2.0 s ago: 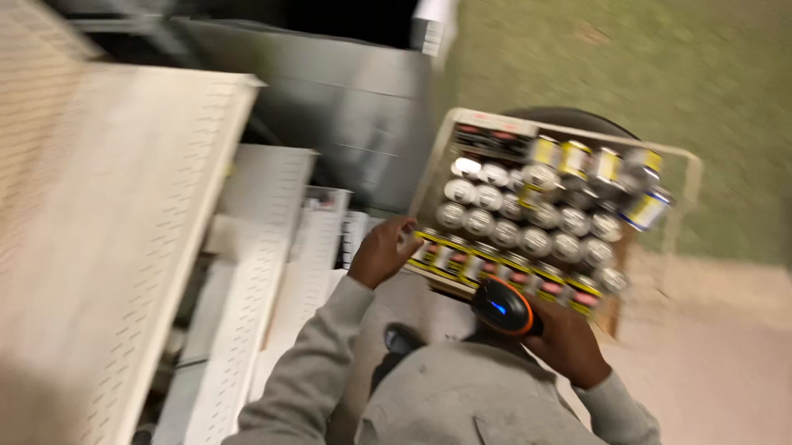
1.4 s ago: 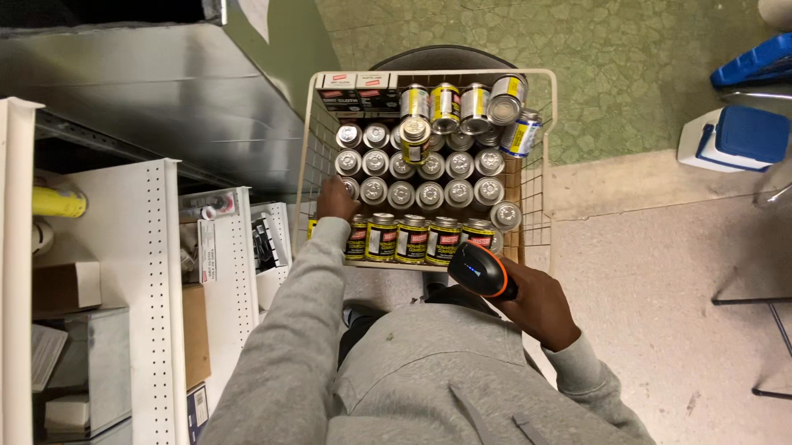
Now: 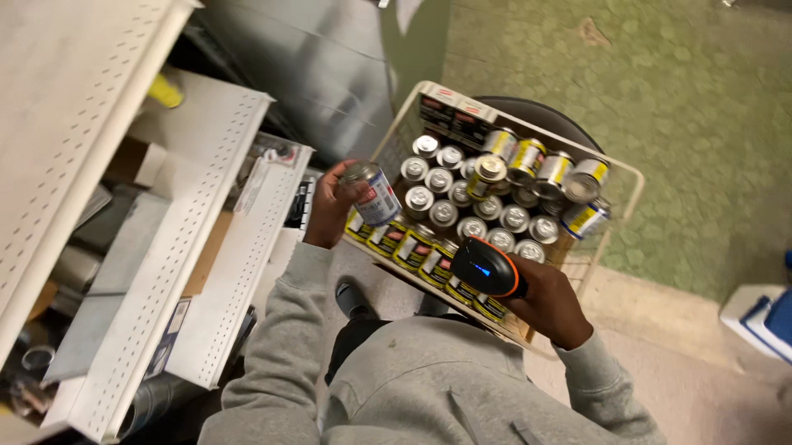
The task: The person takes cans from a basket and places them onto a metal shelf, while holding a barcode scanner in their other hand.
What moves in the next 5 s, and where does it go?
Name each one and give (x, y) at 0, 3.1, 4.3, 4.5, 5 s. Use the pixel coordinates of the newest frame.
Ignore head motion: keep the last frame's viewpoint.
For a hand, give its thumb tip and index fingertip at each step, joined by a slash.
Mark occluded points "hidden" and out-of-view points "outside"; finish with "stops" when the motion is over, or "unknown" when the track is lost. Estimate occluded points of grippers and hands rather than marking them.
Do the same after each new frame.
black and orange barcode scanner: (488, 268) hidden (512, 335) (528, 348) (542, 361)
blue and white labelled can: (371, 193) outside stops
left hand: (367, 182)/(364, 161) outside (531, 250)/(536, 232) (574, 243)/(571, 218) (596, 229)/(569, 215)

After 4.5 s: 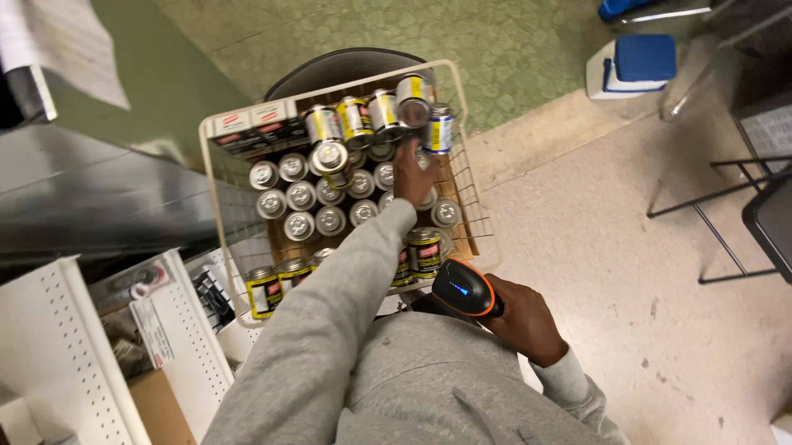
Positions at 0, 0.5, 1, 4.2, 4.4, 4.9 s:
black and orange barcode scanner: (467, 289) (484, 287) (480, 281) hidden (306, 320) (374, 281)
blue, white and yellow labelled can: (438, 129) (436, 124) (439, 156) outside stops
left hand: (440, 160)/(423, 141) (448, 133)/(420, 138) (450, 152)/(422, 137) outside outside (278, 250)/(273, 252)
right hand: (466, 311)/(474, 295) (484, 311)/(492, 292) (485, 301)/(487, 285) unknown

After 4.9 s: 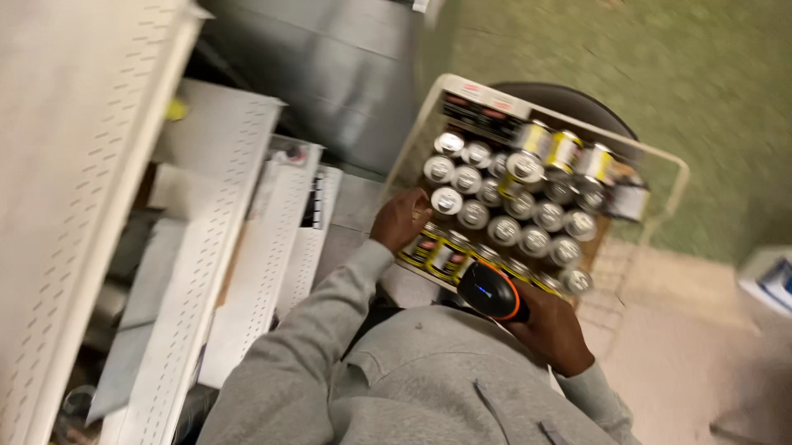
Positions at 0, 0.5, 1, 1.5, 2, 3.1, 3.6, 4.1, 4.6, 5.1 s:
black and orange barcode scanner: (493, 292) (536, 319) (546, 318) (519, 300) (477, 305) hidden hidden hidden (477, 301) (527, 326)
blue and white labelled can: (447, 201) (447, 201) (444, 192) (412, 223) (364, 253) outside outside hidden hidden hidden
left hand: (430, 210)/(425, 209) (454, 217)/(445, 184) (447, 204)/(433, 173) (403, 196)/(424, 195) (359, 219)/(378, 224) outside outside outside (377, 197)/(373, 179) (470, 218)/(469, 187)
right hand: (497, 320)/(497, 283) (529, 345)/(542, 315) (539, 341)/(550, 319) (512, 326)/(522, 297) (484, 317)/(493, 306) unknown

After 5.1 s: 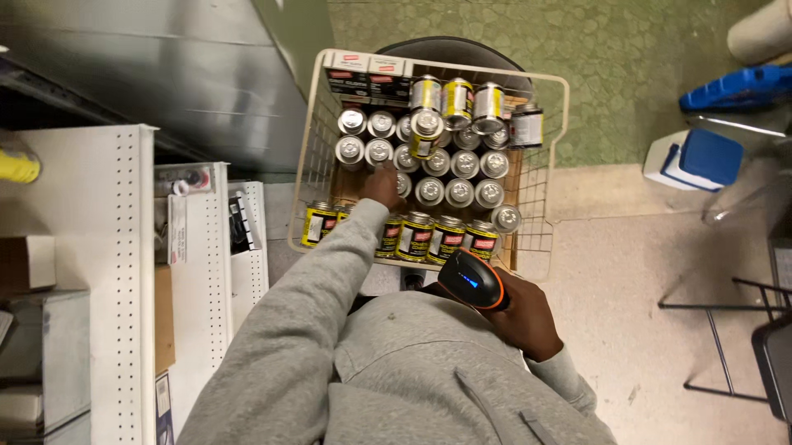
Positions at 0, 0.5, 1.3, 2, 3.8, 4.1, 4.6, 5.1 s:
black and orange barcode scanner: (473, 281) (492, 274) (456, 264) (388, 258) (345, 259) (375, 267) (463, 269) (501, 279)
blue and white labelled can: (398, 185) (393, 176) (338, 219) (243, 299) outside hidden hidden hidden
left hand: (398, 194)/(387, 165) (397, 187)/(382, 167) (340, 191)/(348, 190) (229, 281)/(235, 265) outside (167, 273)/(148, 271) (412, 207)/(399, 190) (411, 201)/(401, 187)
right hand: (464, 300)/(473, 280) (484, 292)/(492, 271) (469, 279)/(466, 260) (408, 268)/(385, 247) (385, 280)/(359, 247) (398, 287)/(379, 255) (470, 295)/(467, 252) (502, 302)/(509, 286)

